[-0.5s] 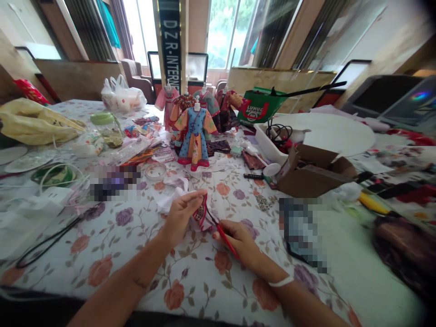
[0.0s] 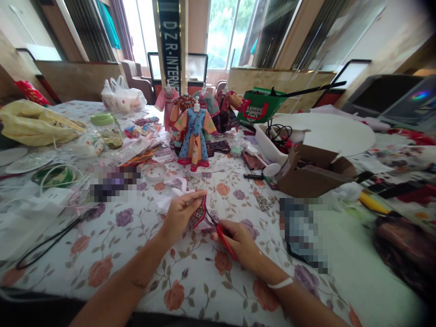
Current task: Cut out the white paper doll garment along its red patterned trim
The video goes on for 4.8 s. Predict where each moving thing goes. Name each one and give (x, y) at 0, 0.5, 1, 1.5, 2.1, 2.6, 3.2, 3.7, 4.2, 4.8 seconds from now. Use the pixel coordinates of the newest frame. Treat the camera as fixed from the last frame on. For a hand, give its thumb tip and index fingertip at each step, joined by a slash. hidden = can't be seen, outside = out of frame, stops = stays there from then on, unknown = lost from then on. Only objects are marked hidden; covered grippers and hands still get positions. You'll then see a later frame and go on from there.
red-handled scissors: (221, 234) (230, 224) (228, 225) (224, 233) stops
white paper doll garment with red patterned trim: (196, 213) (195, 202) (196, 207) (195, 217) (196, 218) (197, 210) (197, 214) (194, 221) (195, 218) (198, 214)
left hand: (203, 199)/(206, 192) (182, 186)/(177, 179) (190, 203)/(196, 196) (201, 208)/(202, 202) (204, 205)/(204, 201) (204, 205)/(203, 191) (206, 206)/(211, 199) (207, 206)/(207, 202) (202, 202)/(204, 202) (203, 202)/(208, 201)
right hand: (210, 230)/(227, 239) (221, 215)/(231, 229) (220, 221)/(233, 232) (214, 230)/(232, 238) (212, 233)/(229, 241) (211, 232)/(225, 242) (213, 231)/(222, 240) (209, 236)/(223, 243) (209, 235)/(225, 243) (210, 232)/(225, 241)

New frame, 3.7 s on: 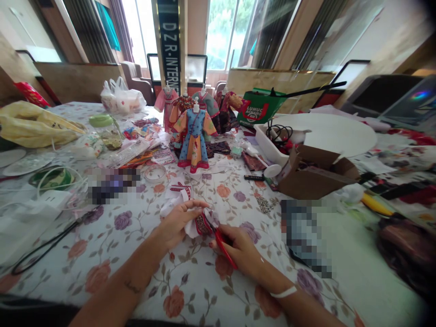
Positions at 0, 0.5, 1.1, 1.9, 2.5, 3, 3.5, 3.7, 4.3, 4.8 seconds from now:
white paper doll garment with red patterned trim: (194, 224) (195, 221) (197, 218) (195, 209) (197, 210) (197, 211) (196, 210) (196, 210) (196, 210) (196, 220)
left hand: (207, 209)/(207, 205) (202, 205)/(204, 204) (202, 205)/(208, 204) (205, 210)/(206, 194) (208, 212)/(208, 196) (209, 212)/(209, 196) (210, 212)/(208, 196) (209, 212)/(208, 196) (210, 212)/(210, 197) (204, 206)/(202, 199)
right hand: (209, 240)/(224, 247) (209, 239)/(226, 247) (210, 236)/(226, 245) (213, 234)/(226, 244) (217, 232)/(225, 244) (217, 231)/(225, 244) (218, 231)/(226, 244) (218, 231)/(226, 245) (216, 230)/(227, 243) (210, 240)/(224, 249)

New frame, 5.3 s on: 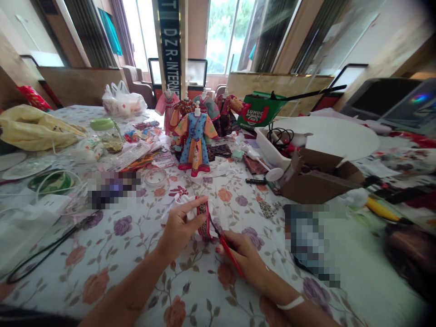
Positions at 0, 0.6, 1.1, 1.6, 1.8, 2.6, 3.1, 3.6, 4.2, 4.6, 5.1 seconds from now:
left hand: (206, 213)/(206, 198) (208, 216)/(208, 199) (208, 216)/(207, 199) (206, 216)/(206, 198) (206, 215)/(206, 198) (208, 219)/(210, 201) (208, 218)/(210, 201) (209, 218)/(210, 201) stops
right hand: (213, 243)/(228, 254) (218, 243)/(223, 253) (218, 242)/(222, 252) (217, 241)/(227, 253) (216, 242)/(226, 253) (219, 240)/(228, 251) (219, 239)/(230, 252) (219, 239)/(232, 252) (221, 238)/(231, 250) stops

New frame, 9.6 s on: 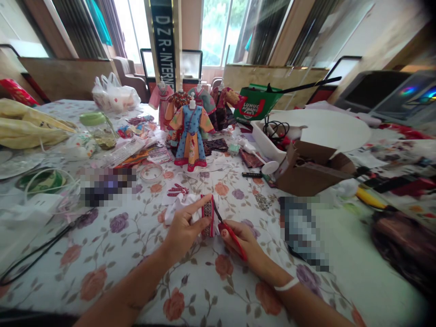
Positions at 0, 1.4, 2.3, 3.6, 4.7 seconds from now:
red-handled scissors: (229, 232) (234, 221) (248, 202) (244, 213) (232, 221)
white paper doll garment with red patterned trim: (198, 213) (194, 207) (206, 223) (204, 234) (199, 217)
left hand: (211, 216)/(211, 195) (193, 193)/(200, 183) (209, 209)/(212, 202) (218, 226)/(216, 220) (204, 211)/(206, 194)
right hand: (220, 228)/(229, 241) (216, 224)/(226, 226) (228, 203)/(237, 201) (223, 214)/(232, 212) (216, 221)/(222, 216)

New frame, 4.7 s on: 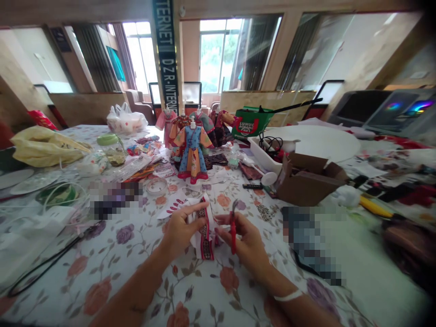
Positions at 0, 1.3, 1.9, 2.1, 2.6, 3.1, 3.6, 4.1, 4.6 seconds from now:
red-handled scissors: (233, 228) (224, 244) stops
right hand: (218, 228)/(223, 225) (214, 243)/(223, 259) (213, 239)/(223, 256) (213, 239)/(225, 256) (211, 242)/(225, 256) (211, 241)/(225, 256) stops

